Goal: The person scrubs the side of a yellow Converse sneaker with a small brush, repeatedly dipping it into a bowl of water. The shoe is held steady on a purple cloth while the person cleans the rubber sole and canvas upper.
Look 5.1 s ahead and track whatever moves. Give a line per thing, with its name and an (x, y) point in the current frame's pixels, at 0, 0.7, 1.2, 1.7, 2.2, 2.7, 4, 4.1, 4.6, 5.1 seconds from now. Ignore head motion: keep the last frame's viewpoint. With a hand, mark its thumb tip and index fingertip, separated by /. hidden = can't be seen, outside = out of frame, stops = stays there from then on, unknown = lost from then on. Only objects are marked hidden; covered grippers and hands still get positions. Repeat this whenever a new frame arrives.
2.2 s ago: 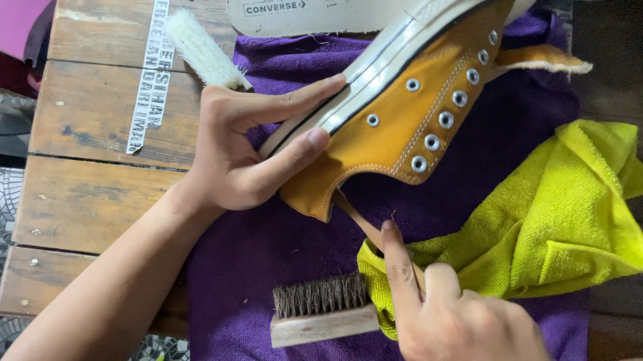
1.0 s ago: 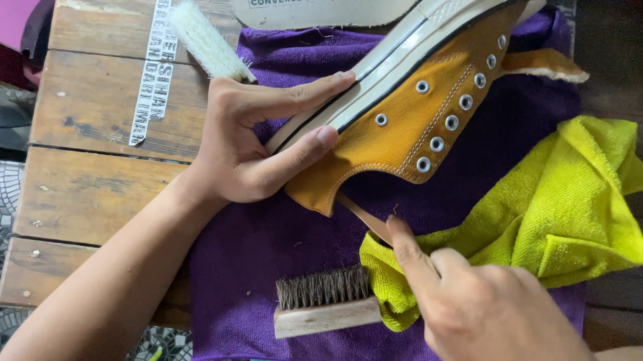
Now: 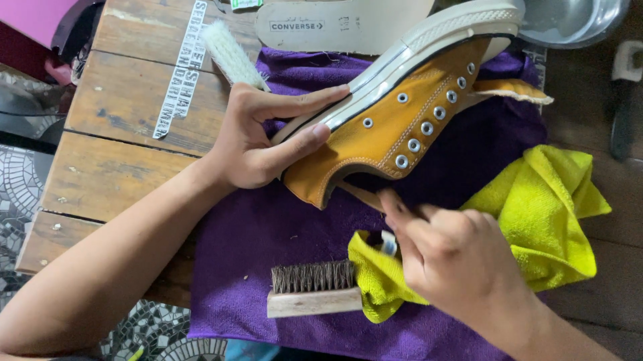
yellow Converse sneaker: (397, 108) (400, 121) (399, 125) (402, 124) (422, 131) (399, 116) (392, 102) (389, 108) (390, 110) (390, 113)
bamboo toothbrush: (372, 200) (390, 197) (388, 195) (393, 199) hidden hidden (383, 184) (380, 185) (374, 201) (370, 197)
left hand: (328, 130)/(345, 95) (336, 142)/(350, 103) (330, 142)/(346, 106) (334, 140)/(348, 99) (351, 218)/(361, 80) (314, 171)/(359, 81) (307, 96)/(347, 82) (308, 98)/(347, 83) (306, 101)/(347, 87) (307, 104)/(347, 89)
right hand: (402, 223)/(388, 195) (402, 212)/(402, 201) (393, 203)/(395, 210) (403, 211)/(400, 207) (415, 213)/(449, 232) (394, 205)/(406, 205) (387, 207)/(406, 199) (381, 202)/(404, 208) (379, 220)/(400, 199) (372, 215)/(400, 199)

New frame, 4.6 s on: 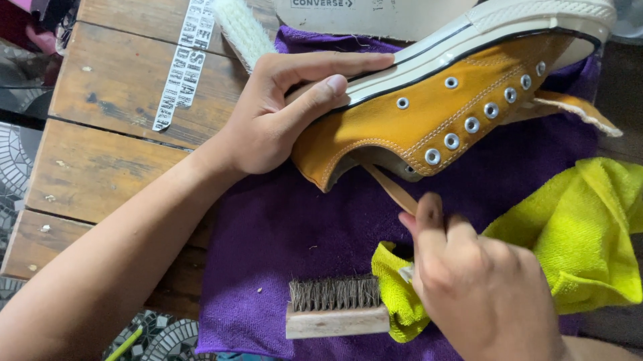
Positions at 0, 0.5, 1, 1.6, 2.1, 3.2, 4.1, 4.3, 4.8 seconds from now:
bamboo toothbrush: (400, 196) (395, 191) (393, 197) (394, 191) (397, 211) (390, 220) (388, 192) (389, 216) (383, 193)
right hand: (405, 217)/(429, 195) (397, 211)/(429, 195) (395, 221)/(421, 197) (397, 217)/(419, 192) (403, 230)/(425, 204) (393, 235)/(419, 213) (388, 218)/(411, 192) (393, 237)/(413, 207) (386, 219)/(406, 194)

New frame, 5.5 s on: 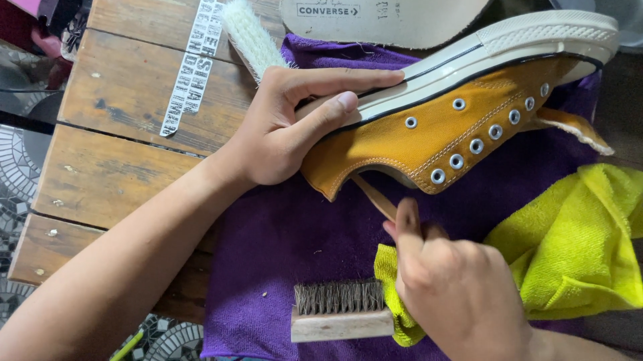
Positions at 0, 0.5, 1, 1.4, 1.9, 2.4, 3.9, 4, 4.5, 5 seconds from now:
yellow Converse sneaker: (453, 111) (450, 105) (450, 108) (451, 108) (450, 103) (453, 107) (447, 96) (447, 95) (442, 91) (441, 87)
bamboo toothbrush: (386, 208) (401, 207) (386, 218) (386, 204) (404, 202) (390, 215) outside outside outside outside
left hand: (356, 98)/(396, 79) (352, 94)/(394, 77) (353, 94)/(395, 77) (353, 95)/(395, 77) (350, 89)/(393, 75) (354, 94)/(395, 79) (358, 73)/(395, 57) (359, 70)/(396, 55) (359, 75)/(390, 52) (359, 74)/(387, 55)
right hand: (393, 240)/(407, 210) (407, 238)/(419, 206) (395, 242)/(410, 210) (396, 233)/(409, 203) (409, 228)/(425, 201) (398, 237)/(413, 210) outside outside outside outside

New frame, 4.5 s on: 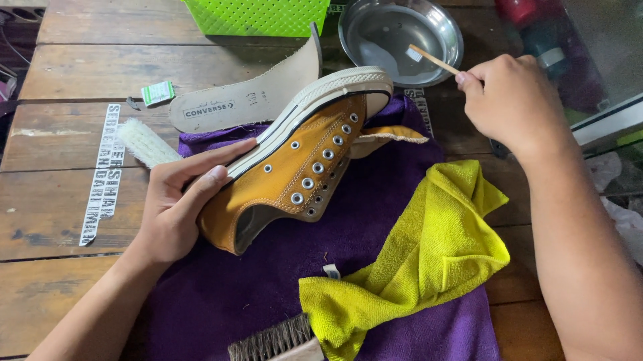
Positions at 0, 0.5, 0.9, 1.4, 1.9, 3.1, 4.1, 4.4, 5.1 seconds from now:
right hand: (462, 76)/(465, 95) (463, 76)/(466, 95) (460, 82)/(458, 85) (465, 75)/(464, 85) (467, 73)/(467, 85) (459, 79)/(463, 82) (463, 71)/(461, 70) (462, 68)/(466, 68) (473, 65)/(476, 65)

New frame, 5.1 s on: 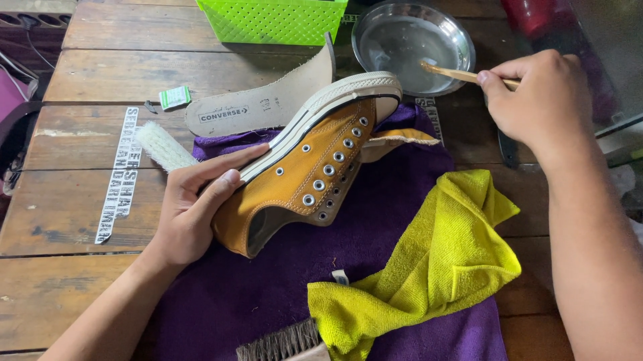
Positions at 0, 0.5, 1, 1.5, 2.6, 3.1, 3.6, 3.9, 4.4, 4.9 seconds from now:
yellow Converse sneaker: (306, 163) (305, 162) (305, 160) (305, 161) (303, 158) (323, 168) (316, 165) (312, 166) (308, 169) (315, 172)
bamboo toothbrush: (468, 77) (491, 70) (497, 81) (490, 87) (513, 76) (497, 133) (471, 226) (363, 233) (328, 242) (329, 237)
left hand: (237, 172)/(263, 149) (236, 170)/(262, 148) (235, 169)/(262, 147) (236, 170)/(262, 148) (264, 210)/(262, 143) (269, 241)/(276, 151) (264, 233)/(269, 149) (231, 202)/(275, 160) (236, 198)/(275, 165) (256, 203)/(278, 169)
right hand: (484, 75)/(488, 75) (510, 78)/(508, 64) (513, 83)/(516, 75) (504, 84)/(516, 85) (529, 93)/(525, 81) unknown

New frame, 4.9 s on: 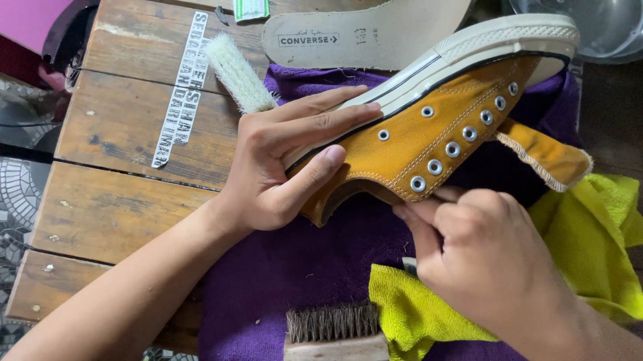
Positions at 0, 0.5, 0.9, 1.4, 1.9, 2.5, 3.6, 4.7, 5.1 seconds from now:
bamboo toothbrush: (394, 201) (375, 208) (364, 213) (374, 244) (363, 215) (377, 228) (367, 214) (376, 206) (377, 214)
left hand: (341, 147)/(372, 109) (346, 150)/(377, 114) (343, 149)/(373, 113) (342, 149)/(371, 112) (344, 147)/(373, 112) (345, 145)/(373, 108) (339, 135)/(369, 105) (337, 129)/(368, 101) (336, 129)/(367, 101)
right hand: (406, 213)/(417, 230) (389, 228)/(388, 228) (371, 231)/(381, 218) (383, 256)/(401, 239) (368, 229)/(387, 223) (392, 249)/(402, 225) (391, 238)/(391, 214) (395, 233)/(400, 210) (396, 244)/(401, 214)

